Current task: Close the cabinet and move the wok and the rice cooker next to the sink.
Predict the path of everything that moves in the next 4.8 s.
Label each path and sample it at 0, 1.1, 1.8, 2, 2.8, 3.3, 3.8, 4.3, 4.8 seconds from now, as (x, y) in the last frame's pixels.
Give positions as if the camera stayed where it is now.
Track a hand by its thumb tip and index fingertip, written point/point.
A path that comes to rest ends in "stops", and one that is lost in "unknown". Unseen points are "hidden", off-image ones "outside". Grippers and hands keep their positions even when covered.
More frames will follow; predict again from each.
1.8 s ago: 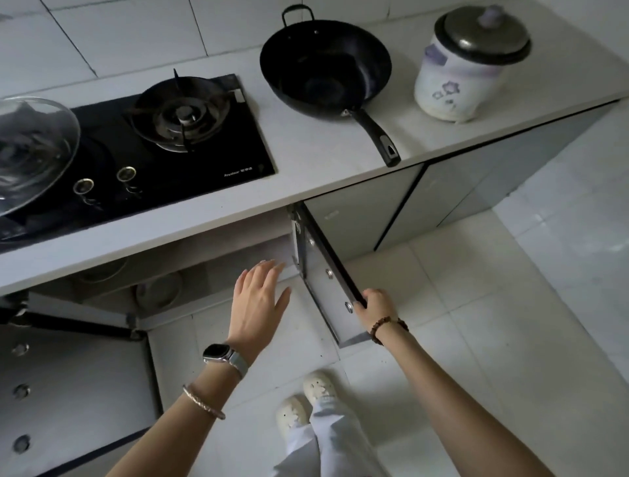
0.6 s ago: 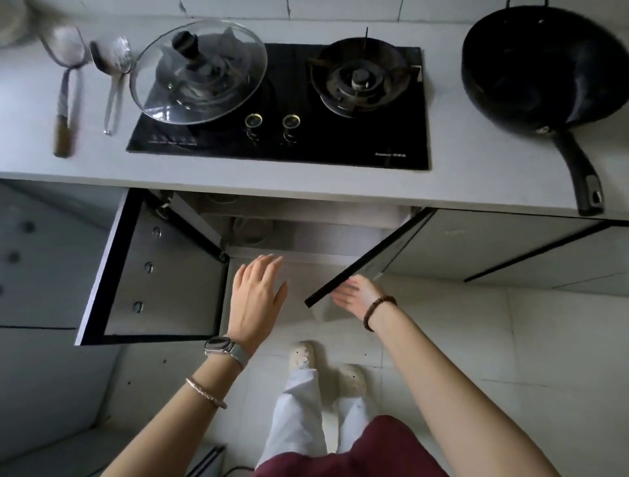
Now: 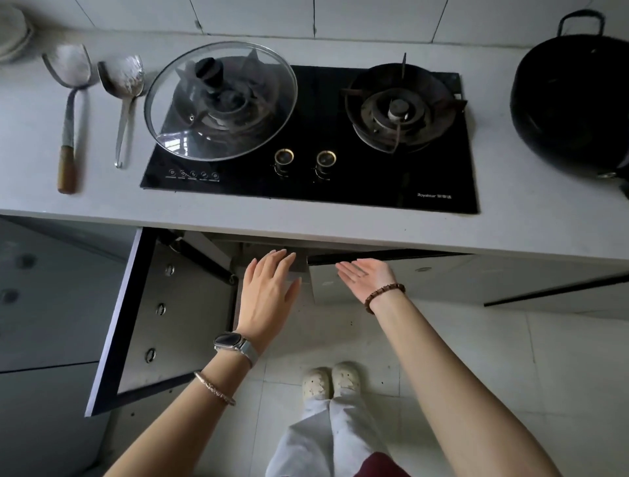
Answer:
grey cabinet door: (391, 276) (382, 266) stops
grey cabinet door: (167, 315) (167, 315) (167, 315) (180, 305) (223, 293) (250, 263) (243, 261) (238, 262) (238, 262)
left hand: (294, 281)/(288, 257) (165, 321)/(158, 312) (77, 356)/(84, 343) (86, 357)/(101, 346) (183, 333)/(185, 331) (260, 259)/(261, 257) (269, 244)/(267, 241) (265, 254)/(249, 239) (310, 234)/(303, 188)
right hand: (355, 266)/(346, 265) (257, 272)/(251, 231) (60, 300)/(32, 256) (44, 295)/(25, 253) (174, 264)/(171, 223) (321, 220)/(320, 179) (344, 213)/(344, 175) (366, 215)/(369, 174) (451, 259)/(477, 211)

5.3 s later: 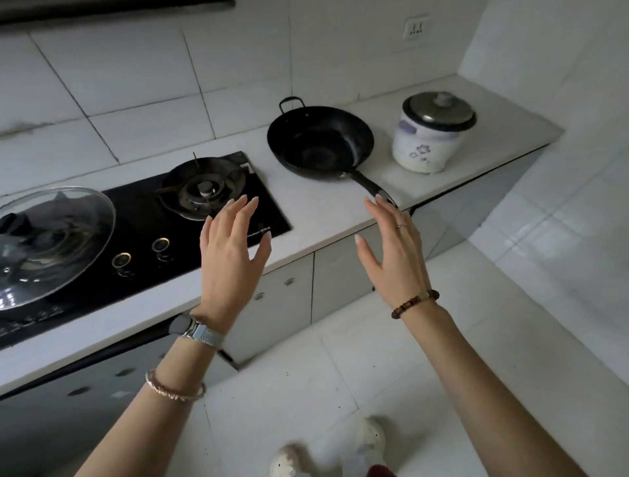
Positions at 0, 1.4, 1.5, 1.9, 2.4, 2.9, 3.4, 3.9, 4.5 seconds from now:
black wok with long handle: (320, 142) (320, 142) (320, 142) (320, 143) (320, 144) (304, 137) (240, 168) (67, 309) outside
left hand: (265, 232)/(252, 199) (368, 180)/(355, 189) (368, 182)/(365, 194) (377, 175)/(382, 179) (377, 172)/(380, 176) (376, 167)/(380, 172) (348, 192)/(354, 195) (254, 295)/(272, 297) outside
right hand: (361, 233)/(369, 199) (386, 178)/(389, 169) (380, 183)/(384, 177) (370, 192)/(368, 193) (374, 189)/(372, 191) (377, 185)/(377, 188) (353, 216)/(349, 217) (280, 328)/(271, 329) outside

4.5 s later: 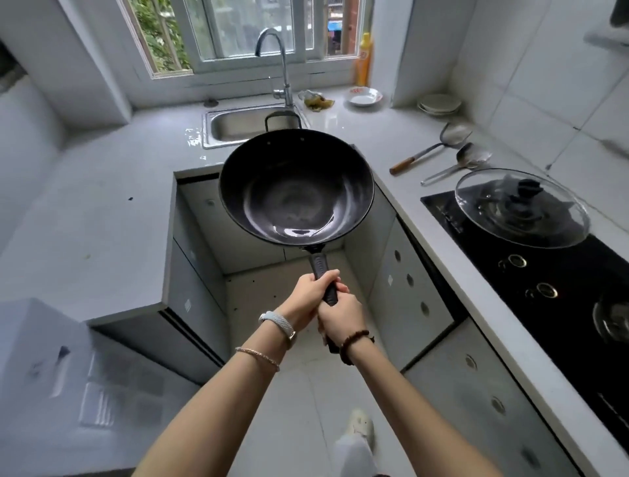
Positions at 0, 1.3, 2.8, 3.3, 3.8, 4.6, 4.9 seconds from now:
black wok with long handle: (297, 187) (153, 134) (150, 123) stops
left hand: (339, 274)/(338, 282) (215, 163)/(218, 165) (185, 127)/(188, 128) (186, 126)/(190, 133) (185, 131)/(189, 137) (152, 128)/(141, 118) (179, 131)/(172, 118)
right hand: (320, 300)/(317, 304) (206, 177)/(210, 179) (180, 137)/(180, 135) (180, 136)/(181, 138) (182, 140)/(187, 144) (192, 110)/(193, 95) (225, 125)/(231, 108)

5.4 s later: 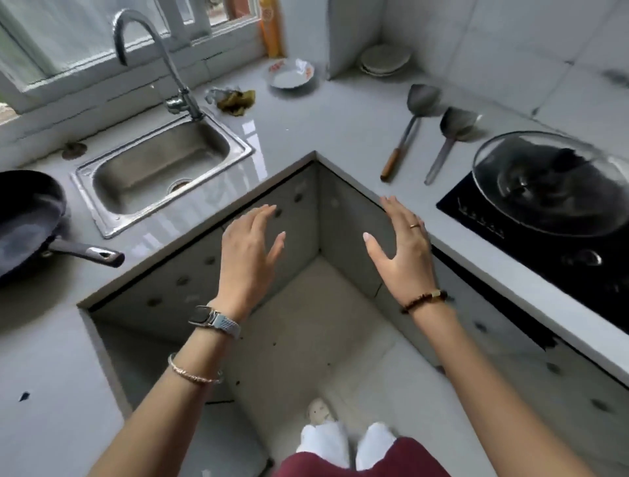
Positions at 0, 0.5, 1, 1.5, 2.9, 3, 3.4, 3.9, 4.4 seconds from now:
left hand: (280, 235)/(272, 209) (497, 273)/(504, 242) outside outside unknown
right hand: (368, 232)/(382, 198) outside outside unknown

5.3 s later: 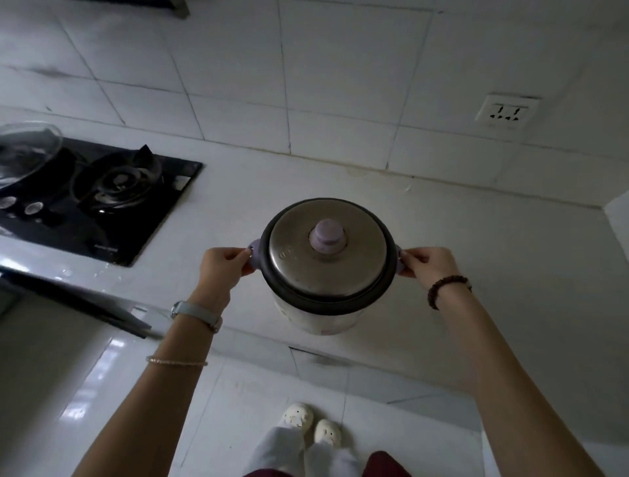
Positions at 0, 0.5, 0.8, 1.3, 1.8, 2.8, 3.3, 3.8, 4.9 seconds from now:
white and purple rice cooker with lid: (325, 264) (179, 290) (57, 338) outside outside outside outside outside hidden
left hand: (249, 251)/(250, 255) (50, 333)/(61, 331) outside outside outside outside outside outside unknown
right hand: (401, 255)/(399, 258) (240, 247)/(240, 250) (104, 272)/(106, 276) outside outside outside outside outside unknown

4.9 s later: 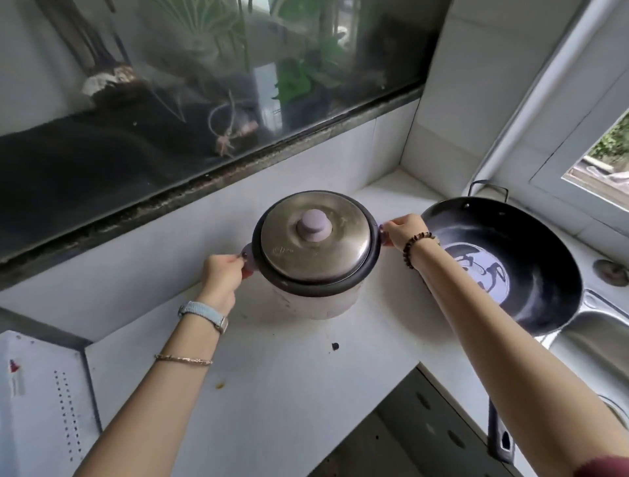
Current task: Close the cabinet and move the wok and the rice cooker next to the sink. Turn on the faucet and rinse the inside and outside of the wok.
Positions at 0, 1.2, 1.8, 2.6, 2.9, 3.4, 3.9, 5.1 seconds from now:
black wok with long handle: (496, 266) (496, 266) (496, 266) (496, 266) (481, 264) (479, 263) (544, 276) outside
white and purple rice cooker with lid: (314, 253) (299, 248) stops
left hand: (245, 259)/(248, 257) (236, 244)/(226, 237) (427, 291)/(417, 262) (507, 373)/(477, 352) (505, 371)/(502, 380) (517, 366)/(511, 372) (581, 402)/(572, 409) outside
right hand: (387, 229)/(379, 237) (383, 218)/(389, 217) (598, 319)/(613, 290) (553, 408)/(574, 386) (490, 388)/(507, 374) (485, 378)/(487, 372) (544, 410)/(550, 401) outside

